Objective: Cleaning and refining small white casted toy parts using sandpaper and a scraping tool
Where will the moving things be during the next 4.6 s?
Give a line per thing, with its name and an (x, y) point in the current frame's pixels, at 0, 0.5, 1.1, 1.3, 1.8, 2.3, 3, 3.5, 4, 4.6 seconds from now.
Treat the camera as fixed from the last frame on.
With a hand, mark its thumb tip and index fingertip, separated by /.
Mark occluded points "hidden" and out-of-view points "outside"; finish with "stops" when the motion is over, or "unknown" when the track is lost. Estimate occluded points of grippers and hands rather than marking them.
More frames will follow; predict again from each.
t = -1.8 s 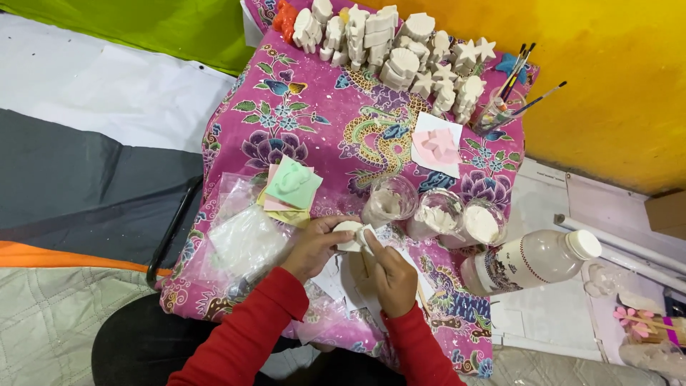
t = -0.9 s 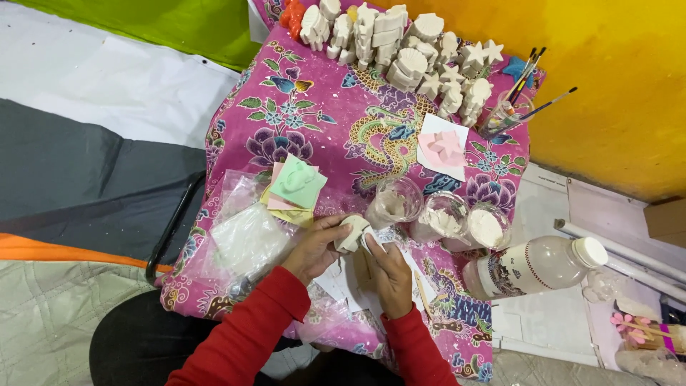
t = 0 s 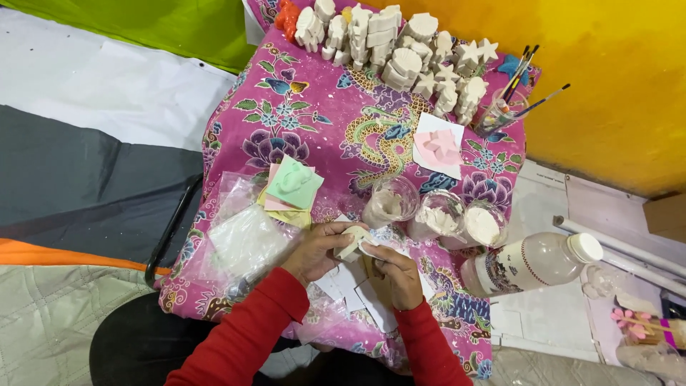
white shell-shaped plaster cast: (353, 242) (351, 233) (356, 225) (357, 228) (360, 228) (352, 222) (351, 224) (354, 228) (350, 230) (352, 224)
small folded sandpaper piece: (368, 248) (368, 238) (367, 228) (370, 227) (357, 231) (360, 229) (373, 225) (372, 225) (363, 222) (358, 223)
left hand: (351, 237)/(363, 227) (344, 228)/(354, 218) (352, 229)/(353, 209) (349, 227)/(355, 211) (349, 226)/(359, 218) (340, 220)/(349, 208) (338, 220)/(349, 207) (339, 221)/(349, 210) stops
right hand: (378, 266)/(365, 246) (377, 261)/(372, 234) (364, 256)/(365, 229) (367, 250)/(364, 224) (361, 249)/(354, 224) (360, 251)/(354, 227) (371, 247)/(366, 224) (372, 247)/(367, 224) (365, 243)/(358, 219) (356, 242)/(348, 223)

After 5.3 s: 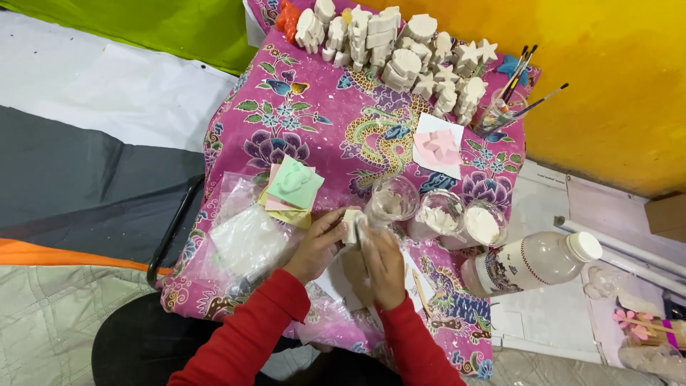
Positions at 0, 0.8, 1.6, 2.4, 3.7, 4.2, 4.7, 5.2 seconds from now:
white shell-shaped plaster cast: (350, 225) (348, 221) (352, 230) (351, 229) (350, 227) (354, 240) (358, 244) (357, 247)
small folded sandpaper piece: (362, 222) (359, 231) (368, 225) (361, 218) (361, 214) (358, 228) (360, 237) (361, 236)
left hand: (344, 225)/(352, 209) (337, 219)/(345, 205) (338, 221)/(349, 211) (341, 221)/(352, 211) (340, 223)/(349, 211) (358, 249)/(361, 233) (365, 262)/(362, 239) (367, 261)/(361, 233)
right hand: (365, 242)/(357, 220) (363, 251)/(355, 231) (369, 245)/(363, 226) (361, 237)/(355, 216) (362, 231)/(356, 213) (372, 244)/(355, 232) (376, 252)/(360, 244) (375, 249)/(361, 239)

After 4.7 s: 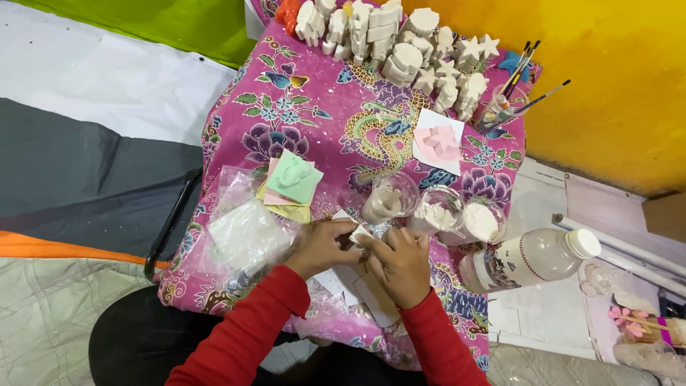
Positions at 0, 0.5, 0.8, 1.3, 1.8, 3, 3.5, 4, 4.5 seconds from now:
small folded sandpaper piece: (360, 233) (361, 231) (377, 222) (360, 233) (373, 235) (366, 222) (369, 218) (369, 227) (375, 224)
left hand: (365, 257)/(362, 234) (367, 256)/(361, 228) (367, 258)/(363, 230) (363, 254)/(363, 231) (354, 243)/(362, 219) (352, 244)/(359, 234) (358, 243)/(363, 226) stops
right hand: (376, 247)/(360, 240) (375, 245)/(361, 234) (390, 242)/(375, 238) (377, 249)/(359, 235) (387, 257)/(375, 238) (374, 243)/(362, 222) (381, 247)/(368, 220) (372, 253)/(367, 227) (374, 253)/(370, 226)

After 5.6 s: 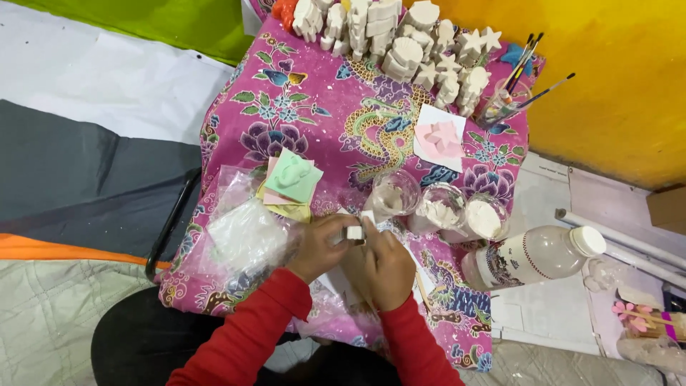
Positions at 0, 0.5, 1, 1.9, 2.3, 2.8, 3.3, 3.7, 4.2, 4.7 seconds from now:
white shell-shaped plaster cast: (354, 233) (355, 228) (351, 233) (349, 230) (346, 228) (351, 226) (351, 221) (343, 215) stops
left hand: (357, 238)/(359, 227) (363, 238)/(360, 222) (360, 236)/(359, 224) (358, 234)/(357, 224) (359, 235)/(354, 222) (355, 237)/(348, 218) (353, 231)/(345, 210) (348, 216)/(340, 204) (337, 214)/(341, 200) (336, 211)/(341, 207)
right hand: (374, 246)/(363, 221) (380, 245)/(371, 219) (381, 247)/(365, 224) (376, 245)/(358, 234) (371, 246)/(361, 225) (373, 239)/(369, 220) (375, 244)/(376, 219) (372, 242)/(366, 213) (370, 237)/(361, 207) (365, 235)/(349, 220)

